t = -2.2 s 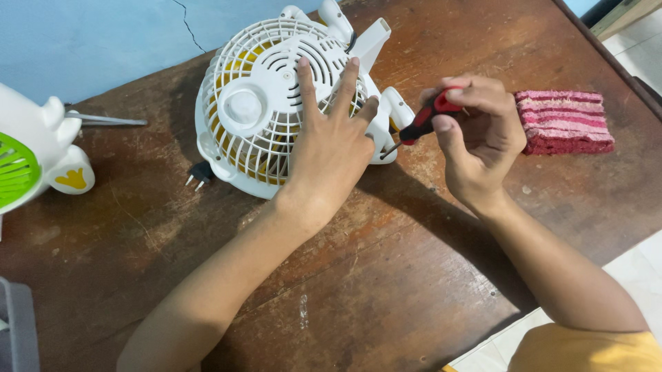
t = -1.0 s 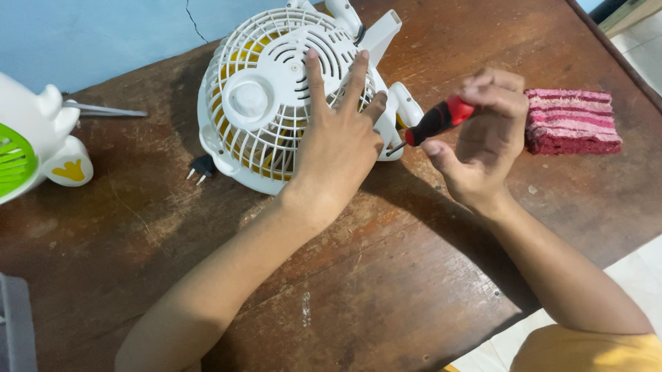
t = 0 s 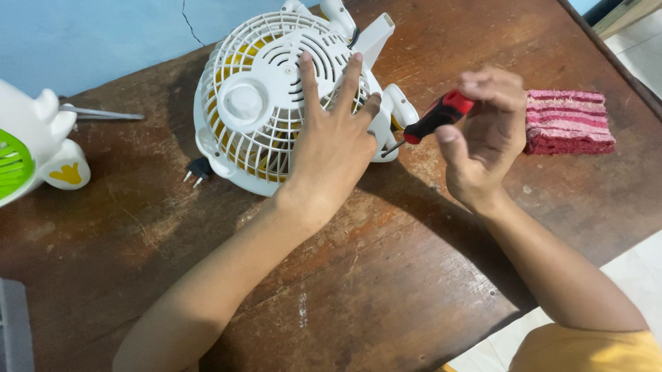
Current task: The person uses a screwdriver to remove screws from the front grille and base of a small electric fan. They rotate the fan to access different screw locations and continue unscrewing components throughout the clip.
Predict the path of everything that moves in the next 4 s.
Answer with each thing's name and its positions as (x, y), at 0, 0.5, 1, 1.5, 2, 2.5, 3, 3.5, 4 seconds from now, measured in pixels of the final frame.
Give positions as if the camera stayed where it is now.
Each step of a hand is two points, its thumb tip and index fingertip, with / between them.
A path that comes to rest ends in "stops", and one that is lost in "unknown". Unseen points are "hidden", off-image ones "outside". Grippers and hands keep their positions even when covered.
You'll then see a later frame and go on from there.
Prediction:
red and black screwdriver: (427, 123) (430, 121) (429, 122) (433, 118) (432, 118) (444, 122) (434, 110) (471, 90) (478, 92)
left hand: (324, 162)/(333, 163) (320, 162)/(331, 164) (322, 163)/(332, 163) (324, 161)/(332, 162) (325, 163)/(331, 165) (323, 166)/(332, 165) (327, 163)/(334, 161) (388, 125)/(345, 17) (355, 149)/(346, 56)
right hand: (444, 120)/(472, 91) (445, 119)/(484, 83) (431, 123)/(489, 81) (447, 116)/(496, 80) (439, 117)/(487, 81) (410, 123)/(495, 71) (417, 114)/(477, 49) (460, 88)/(525, 40) (473, 95)/(535, 39)

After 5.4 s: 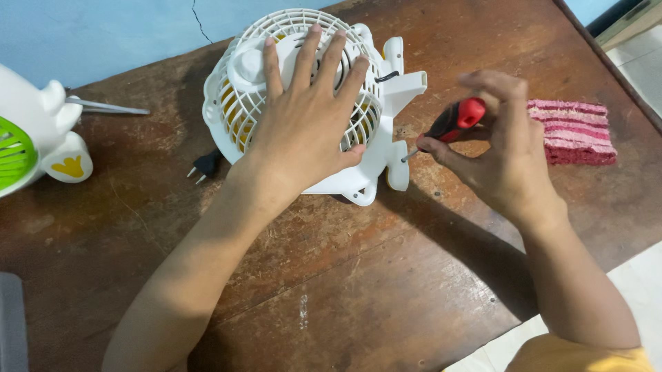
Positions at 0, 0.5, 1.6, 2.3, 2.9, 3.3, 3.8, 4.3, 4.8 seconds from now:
right hand: (426, 140)/(471, 88) (434, 153)/(462, 103) (440, 145)/(465, 106) (442, 131)/(468, 99) (436, 129)/(468, 85) (448, 129)/(466, 96) (433, 139)/(459, 104) (455, 122)/(486, 96) (443, 127)/(496, 89)

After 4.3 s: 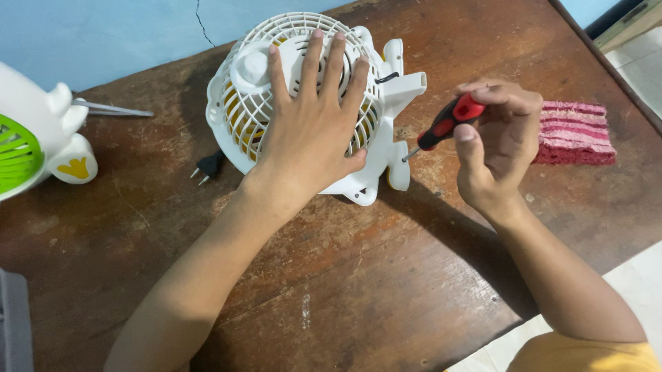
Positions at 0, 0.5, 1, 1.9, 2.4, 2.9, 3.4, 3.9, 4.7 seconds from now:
red and black screwdriver: (442, 126) (443, 127) (446, 129) (448, 131) (449, 127) (454, 127) (476, 114) (457, 113) (442, 132)
left hand: (363, 155)/(360, 59) (363, 154)/(361, 57) (362, 153)/(360, 59) (365, 157)/(361, 60) (368, 155)/(364, 58) (367, 156)/(363, 58) (369, 155)/(364, 58) (350, 169)/(364, 70) (289, 71)/(251, 34)
right hand: (454, 125)/(486, 99) (443, 129)/(495, 92) (442, 127)/(494, 96) (461, 135)/(493, 108) (436, 134)/(506, 88) (421, 128)/(440, 96) (470, 106)/(515, 65) (418, 127)/(433, 87) (403, 138)/(423, 125)

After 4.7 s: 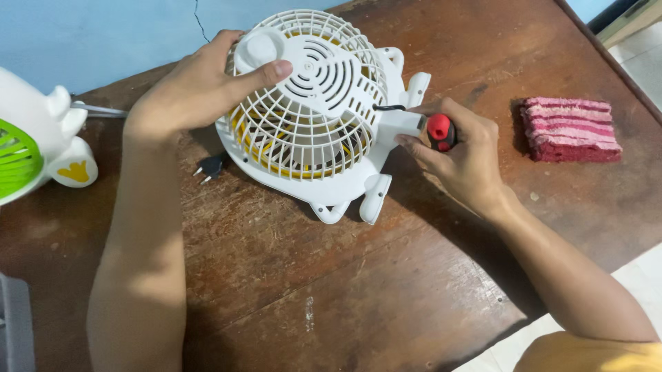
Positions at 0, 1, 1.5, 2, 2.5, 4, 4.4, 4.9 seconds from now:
red and black screwdriver: (442, 133) (432, 150) (492, 123) (446, 145) (425, 168) (415, 164) stops
left hand: (288, 75)/(251, 39) (290, 70)/(241, 18) (325, 101)/outside (356, 199)/(393, 97) (338, 175)/(394, 95) (339, 166)/(392, 95) (339, 159)/(393, 92) (337, 166)/(389, 94)
right hand: (403, 140)/(422, 127) (397, 156)/(414, 133) (485, 102)/(489, 87) (465, 151)/(481, 112) (421, 181)/(449, 139) (420, 184)/(441, 149) (417, 181)/(449, 148) (426, 174)/(459, 143)

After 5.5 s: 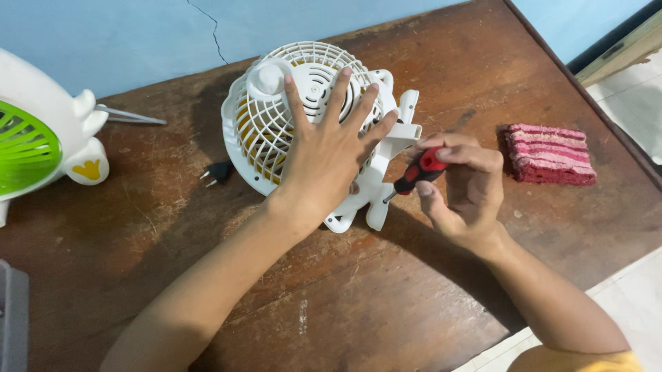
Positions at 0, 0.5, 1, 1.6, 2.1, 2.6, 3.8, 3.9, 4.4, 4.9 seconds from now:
red and black screwdriver: (415, 175) (410, 178) (412, 175) (409, 186) (412, 186) (418, 178) (414, 176) (414, 180) (509, 160) (436, 149)
left hand: (338, 169)/(393, 112) (340, 171)/(393, 112) (334, 159)/(393, 113) (326, 159)/(397, 113) (332, 165)/(395, 113) (340, 170)/(396, 114) (342, 169)/(396, 113) (333, 164)/(397, 113) (302, 145)/(262, 26) (232, 48)/(222, 87)
right hand: (418, 187)/(448, 158) (403, 198)/(443, 160) (401, 187)/(444, 152) (406, 197)/(432, 163) (413, 197)/(437, 171) (411, 189)/(439, 159) (417, 196)/(435, 162) (418, 197)/(435, 161) (499, 152)/(548, 109) (402, 154)/(416, 134)

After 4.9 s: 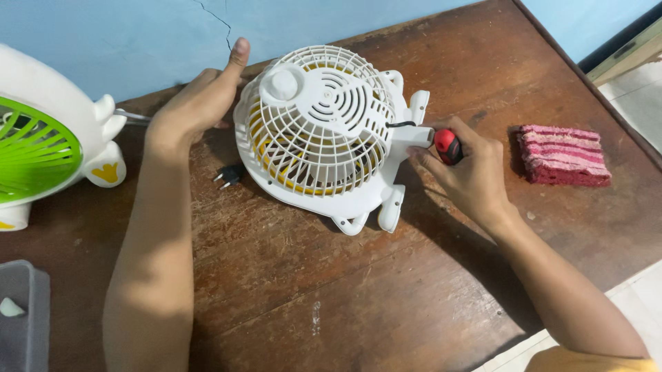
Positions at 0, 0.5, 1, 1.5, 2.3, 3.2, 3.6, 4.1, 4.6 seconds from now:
white and yellow electric fan: (322, 131) (305, 103) (333, 90) (321, 93) (316, 98) (354, 100) (351, 100) (347, 97) (343, 104)
red and black screwdriver: (448, 147) (434, 157) (420, 158) (411, 169) (436, 171) (467, 169) (448, 189) (448, 204) (448, 204)
left hand: (245, 52)/(235, 90) (238, 11)/(250, 15) (260, 11)/(289, 23) (337, 78)/outside (362, 110)/(341, 28) (355, 85)/(349, 45) (353, 90)/(349, 48) (358, 92)/(349, 43) (354, 88)/(346, 44)
right hand: (414, 152)/(427, 132) (403, 162)/(423, 149) (397, 164)/(406, 145) (386, 176)/(399, 164) (408, 180)/(417, 175) (451, 186)/(469, 154) (427, 210)/(440, 178) (424, 218)/(442, 188) (442, 222)/(462, 205)

